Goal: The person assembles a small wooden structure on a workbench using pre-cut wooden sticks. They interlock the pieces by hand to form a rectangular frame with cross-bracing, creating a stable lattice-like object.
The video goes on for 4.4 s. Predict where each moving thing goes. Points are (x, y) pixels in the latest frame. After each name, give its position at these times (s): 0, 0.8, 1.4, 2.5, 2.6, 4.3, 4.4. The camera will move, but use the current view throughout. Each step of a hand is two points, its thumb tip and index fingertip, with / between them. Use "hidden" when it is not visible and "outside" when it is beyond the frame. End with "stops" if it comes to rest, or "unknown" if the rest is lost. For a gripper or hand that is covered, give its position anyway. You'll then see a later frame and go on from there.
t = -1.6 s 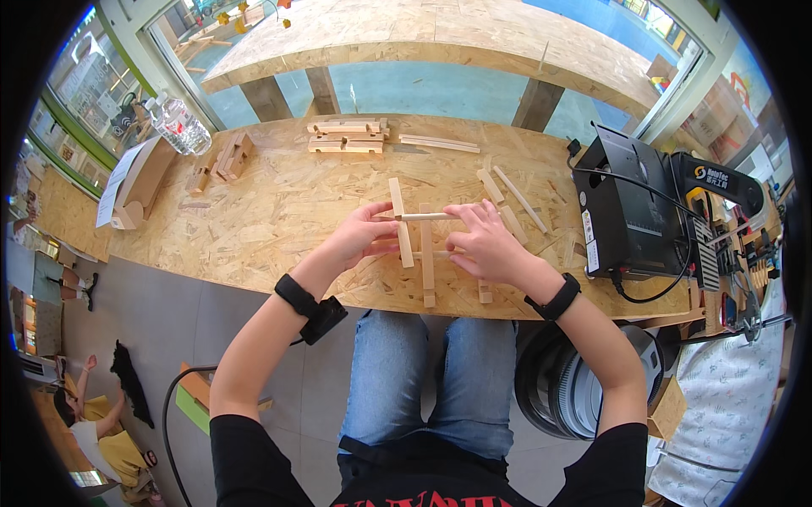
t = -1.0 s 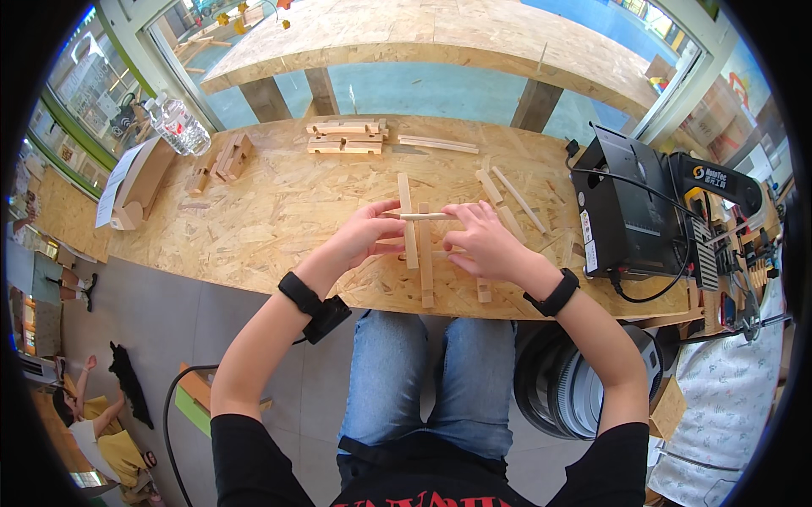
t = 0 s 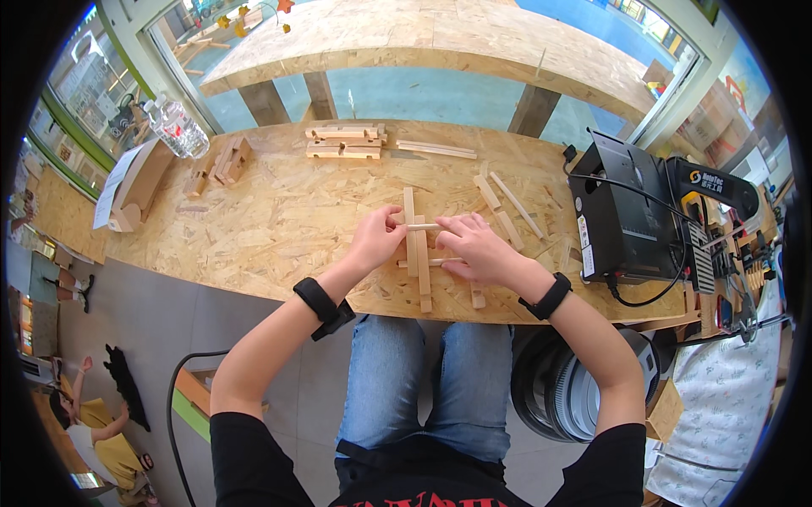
notched wooden bar: (411, 232) (410, 227) (407, 230) (420, 206) stops
notched wooden bar: (422, 265) (418, 265) (415, 265) (391, 219) stops
notched wooden bar: (475, 266) (469, 265) (467, 268) (391, 269) stops
thin wooden dowel: (439, 262) (446, 265) (440, 266) (391, 247) stops
left hand: (406, 227)/(400, 211) (425, 265)/(418, 220) (397, 256)/(386, 222) (373, 226)/(392, 201) (373, 226)/(392, 204) (371, 227)/(382, 205) (370, 226)/(382, 205)
right hand: (449, 264)/(444, 247) (480, 236)/(477, 229) (469, 229)/(468, 225) (433, 250)/(438, 251) (436, 244)/(440, 242) (450, 211)/(448, 204) (449, 211)/(448, 204)

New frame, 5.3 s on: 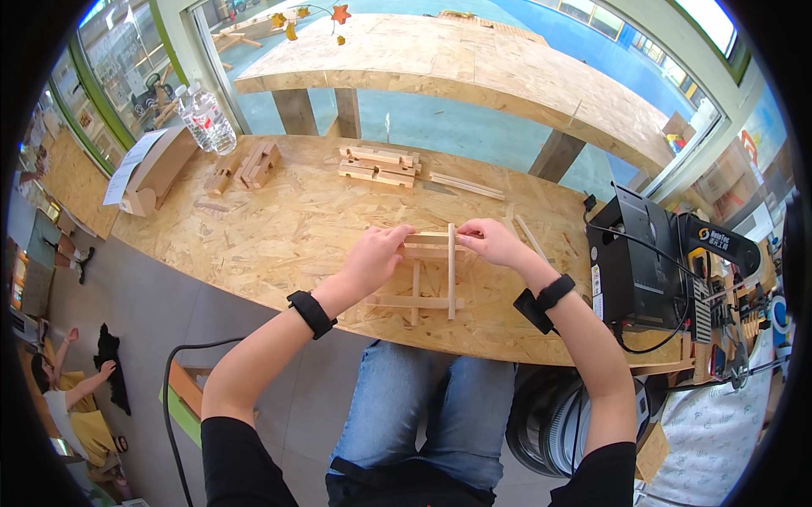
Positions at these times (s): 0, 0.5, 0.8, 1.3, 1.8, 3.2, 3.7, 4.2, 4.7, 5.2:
notched wooden bar: (444, 237) (466, 235) (475, 231) stops
notched wooden bar: (416, 302) (416, 302) (416, 302) (416, 302) (416, 301) (412, 302) (411, 299) (407, 284) (404, 280) (401, 280)
thin wooden dowel: (416, 281) (416, 281) (416, 281) (416, 281) (416, 280) (418, 279) (416, 279) (414, 268) (413, 263) (413, 261)
left hand: (396, 255)/(410, 231) (397, 255)/(405, 239) (399, 255)/(404, 249) (393, 267)/(396, 255) (404, 309)/(406, 292) (413, 318)/(408, 305) (415, 315)/(405, 310) (402, 298)/(390, 288) (402, 291)/(392, 269) (398, 294)/(388, 269)
right hand: (457, 240)/(459, 236) (471, 239)/(476, 233) (481, 234)/(483, 231) (468, 253)/(469, 242) (461, 260)/(461, 251) (432, 255)/(429, 249) (430, 257)/(424, 250) (434, 251)/(434, 247) (433, 251)/(434, 241) (474, 273)/(461, 256)

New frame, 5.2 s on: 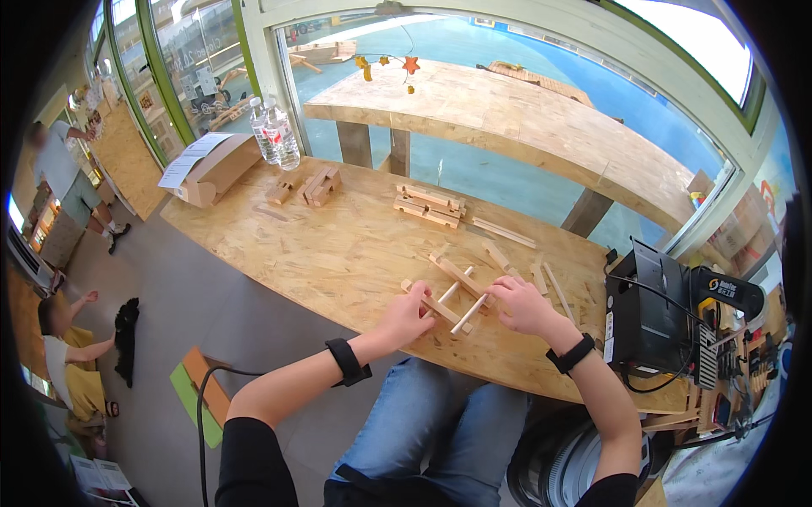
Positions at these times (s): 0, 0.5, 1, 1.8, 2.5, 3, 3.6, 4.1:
notched wooden bar: (461, 276) (460, 278) (461, 276) (461, 277) (464, 278) (465, 270) (457, 251) (491, 295)
notched wooden bar: (436, 307) (435, 306) (435, 302) (437, 304) (449, 300) (445, 284) (424, 267) (458, 306)
thin wooden dowel: (477, 305) (474, 308) (475, 306) (471, 307) (481, 299) (515, 257) (504, 292) (505, 288)
thin wooden dowel: (450, 290) (449, 292) (449, 291) (449, 290) (459, 286) (462, 276) (452, 261) (482, 297)
left hand: (432, 318)/(426, 296) (431, 315)/(426, 295) (430, 310)/(424, 293) (429, 308)/(428, 296) (443, 303)/(463, 276) (446, 288)/(460, 265) (444, 267)/(455, 260) (469, 301)/(480, 296)
right hand: (501, 309)/(491, 292) (485, 305)/(480, 289) (481, 303)/(472, 284) (482, 302)/(480, 294) (486, 300)/(486, 291) (521, 279)/(525, 271) (510, 304)/(513, 293) (500, 287)/(492, 291)

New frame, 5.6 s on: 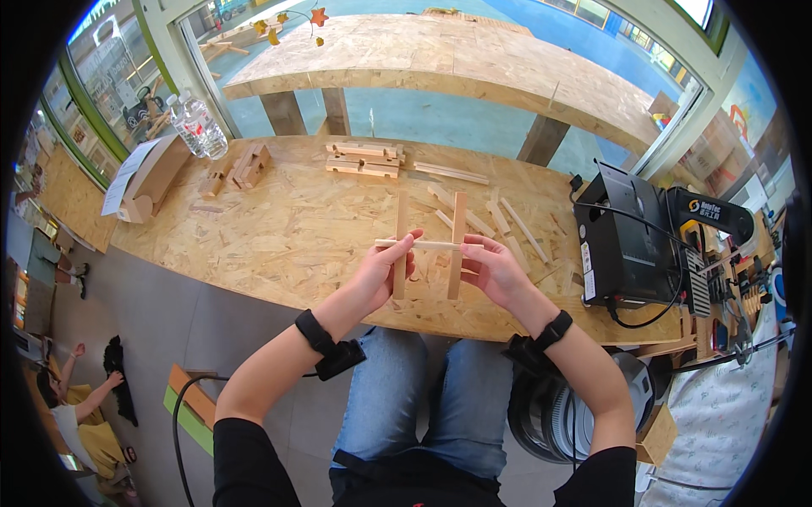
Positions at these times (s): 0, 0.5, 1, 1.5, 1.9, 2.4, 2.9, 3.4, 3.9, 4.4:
notched wooden bar: (457, 246) (453, 264) (448, 269) stops
notched wooden bar: (401, 246) (402, 263) (399, 267) (400, 269) (401, 271) (402, 273) (396, 273) stops
thin wooden dowel: (459, 232) (459, 232) (459, 232) (459, 232) (462, 233) (459, 215) (432, 231) stops
thin wooden dowel: (422, 245) (426, 260) (425, 264) stops
left hand: (406, 237)/(415, 236) (407, 256)/(398, 246) (401, 267)/(390, 253) (389, 266)/(389, 257) (383, 249)/(383, 244) (408, 241)/(396, 224) (405, 238)/(393, 225) (390, 221)/(388, 215) (401, 236)/(404, 231) (415, 234)/(418, 221)
right hand: (465, 245)/(458, 238) (455, 259)/(456, 250) (447, 266)/(454, 250) (467, 264)/(466, 260) (478, 247)/(481, 245) (479, 229)/(480, 226) (445, 232)/(442, 234) (439, 233)/(436, 234) stops

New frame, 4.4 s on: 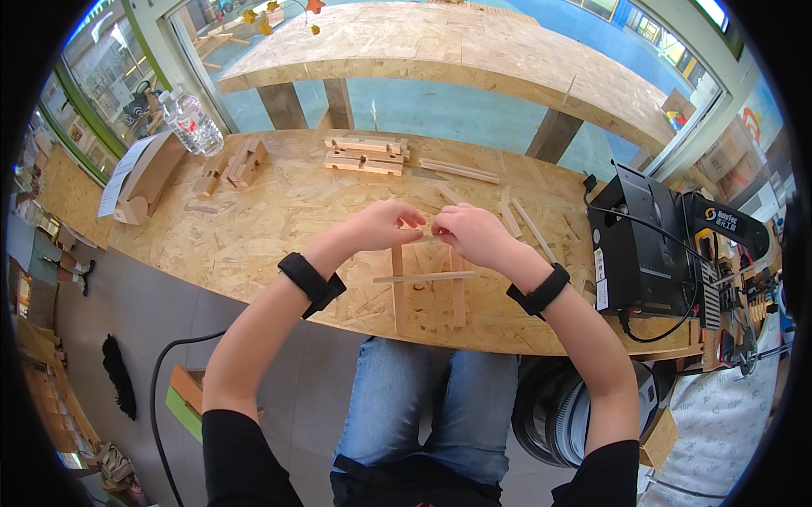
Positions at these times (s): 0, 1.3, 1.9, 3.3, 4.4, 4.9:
notched wooden bar: (458, 281) (466, 272) (466, 263) (469, 277) (469, 289) (467, 295)
left hand: (418, 238)/(422, 222) (425, 236)/(425, 229) (421, 240)/(416, 237) (392, 252)/(389, 247) (394, 268)/(387, 258) (414, 293)/(396, 267)
right hand: (443, 237)/(441, 234) (453, 244)/(462, 229) (455, 240)/(462, 224) (472, 243)/(472, 241) (480, 254)/(483, 253) (483, 230)/(490, 224)

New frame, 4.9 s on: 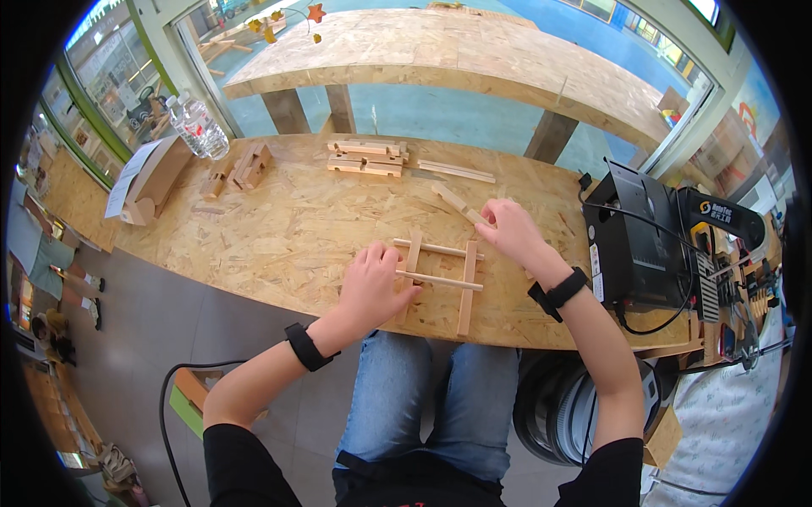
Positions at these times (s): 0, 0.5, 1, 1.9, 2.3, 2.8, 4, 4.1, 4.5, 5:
notched wooden bar: (464, 209) (462, 202) (447, 223) (451, 198) (466, 211) (464, 210) (404, 238) stops
left hand: (414, 288)/(397, 264) (417, 302)/(402, 284) (408, 270)/(394, 252) (394, 235)/(397, 224) (405, 240)/(402, 235) (418, 246)/(404, 243) (386, 278)/(386, 268) stops
right hand: (481, 229)/(488, 223) (474, 214)/(476, 212) (470, 211)/(469, 211) (455, 209)/(447, 203) (468, 221)/(462, 213) (467, 220)/(461, 214) (414, 246)/(407, 247) stops

